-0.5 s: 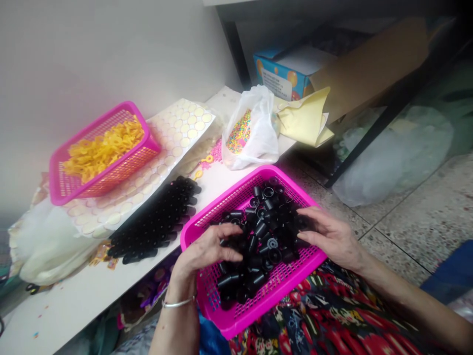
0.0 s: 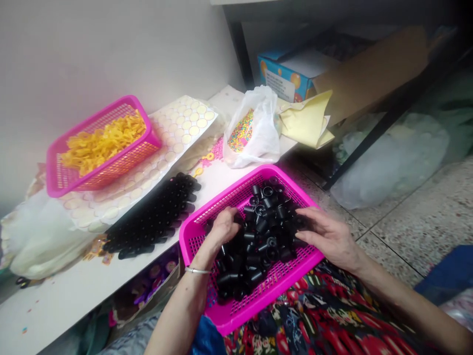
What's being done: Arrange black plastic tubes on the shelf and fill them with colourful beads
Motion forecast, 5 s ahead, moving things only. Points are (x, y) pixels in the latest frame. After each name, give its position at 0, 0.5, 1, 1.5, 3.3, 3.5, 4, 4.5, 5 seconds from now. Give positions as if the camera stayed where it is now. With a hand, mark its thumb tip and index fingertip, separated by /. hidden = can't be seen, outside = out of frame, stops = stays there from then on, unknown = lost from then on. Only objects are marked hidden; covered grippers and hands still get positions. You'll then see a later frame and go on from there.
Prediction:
black plastic tube: (300, 224) (280, 229) (278, 232) (287, 221) (305, 230) (303, 229) (292, 224) (290, 223) (288, 221)
left hand: (239, 226)/(243, 218) (263, 241)/(259, 217) (270, 243)/(271, 223) (251, 237)/(251, 223) (243, 214)/(252, 209) unknown
right hand: (301, 235)/(297, 213) (282, 243)/(274, 219) (280, 241)/(272, 226) (287, 233)/(279, 215) (304, 242)/(299, 220) (302, 242)/(297, 219) (291, 237)/(284, 215) (291, 233)/(280, 215) (284, 229)/(280, 209)

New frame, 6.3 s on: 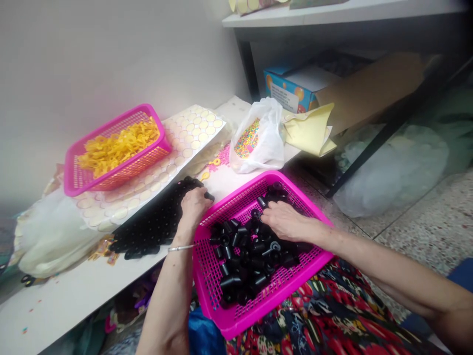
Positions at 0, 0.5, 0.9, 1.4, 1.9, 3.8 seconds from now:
black plastic tube: hidden (297, 213) (302, 226) (289, 216) (287, 216) (209, 187)
right hand: (273, 223)/(269, 228) (300, 208)/(292, 205) (302, 222)/(293, 216) (288, 227)/(283, 210) (289, 223)/(282, 210) (263, 207)/(256, 204)

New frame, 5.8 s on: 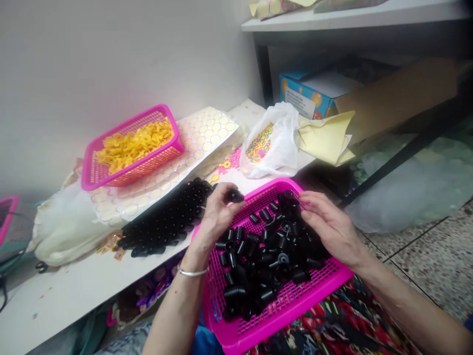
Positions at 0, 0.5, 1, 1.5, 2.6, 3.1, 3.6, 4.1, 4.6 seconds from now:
black plastic tube: (235, 196) (210, 176) hidden hidden hidden hidden hidden hidden hidden
black plastic tube: hidden hidden hidden hidden (309, 227) (289, 228) (289, 229) (278, 232) (279, 249)
short black plastic tube cap: hidden hidden hidden hidden (260, 211) (270, 216) (272, 217) hidden hidden
left hand: (246, 205)/(241, 193) (215, 178)/(214, 174) unknown
right hand: (301, 217)/(295, 202) (302, 229)/(299, 223) (295, 221)/(290, 221) (292, 226)/(288, 223) (308, 238)/(302, 222) (287, 238)/(280, 223) (285, 239)/(280, 227) (274, 244)/(277, 223) (274, 261)/(274, 256)

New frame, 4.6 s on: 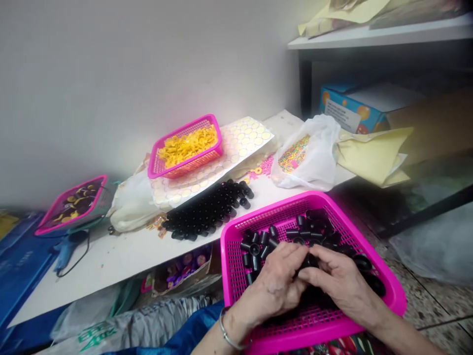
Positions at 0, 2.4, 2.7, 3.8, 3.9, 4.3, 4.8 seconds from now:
black plastic tube: (309, 260) hidden (235, 247) (246, 212) (242, 216) (247, 222) (247, 224)
right hand: (302, 271)/(302, 266) (238, 181)/(243, 186) (235, 187)/(239, 190) (247, 182)/(247, 183) (250, 178)/(249, 180) (237, 182)/(239, 184) (243, 180)/(245, 182)

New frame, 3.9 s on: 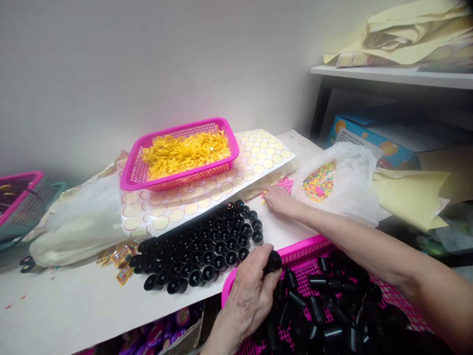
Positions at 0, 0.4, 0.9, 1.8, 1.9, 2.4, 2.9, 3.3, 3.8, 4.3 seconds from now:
black plastic tube: (272, 262) (277, 271) (277, 273) (260, 229) (263, 198) (266, 200) (253, 202) stops
left hand: (275, 271)/(276, 249) (279, 284)/(275, 256) (280, 284)/(274, 257) (259, 264)/(235, 237) (248, 284)/(220, 252) unknown
right hand: (266, 201)/(263, 203) (248, 203)/(247, 205) (256, 202)/(256, 204) (257, 230)/(253, 226) (260, 206)/(259, 205) (266, 205)/(261, 203) (270, 205)/(266, 201) (382, 343)/(377, 330) outside outside

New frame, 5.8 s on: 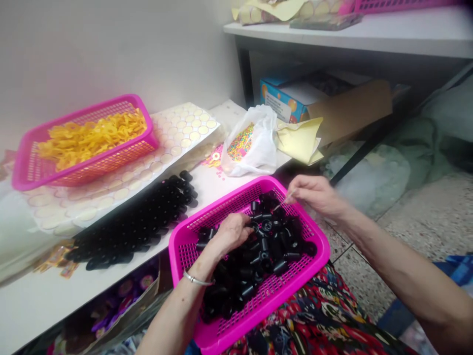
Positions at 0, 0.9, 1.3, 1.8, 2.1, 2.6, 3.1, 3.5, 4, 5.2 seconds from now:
black plastic tube: hidden hidden (288, 221) (283, 231) (287, 226) (291, 223) (281, 222) (278, 225) (273, 228) (196, 175)
short black plastic tube cap: hidden hidden hidden hidden hidden hidden (253, 222) (262, 226) (261, 230) hidden
left hand: (251, 231)/(249, 234) (221, 201)/(216, 200) (215, 246)/(217, 249) (234, 221)/(231, 222) (236, 224)/(233, 221) (245, 229)/(245, 222) (259, 231)/(258, 220) (273, 237)/(267, 220) (268, 240)/(271, 226) (202, 181)/(200, 175)
right hand: (290, 191)/(292, 196) (295, 230)/(288, 232) (298, 233)/(295, 239) (287, 234)/(281, 224) (291, 229)/(286, 219) (294, 225)/(289, 215) (285, 225)/(279, 214) (285, 226)/(278, 216) (281, 233)/(267, 217) (283, 229)/(278, 221)

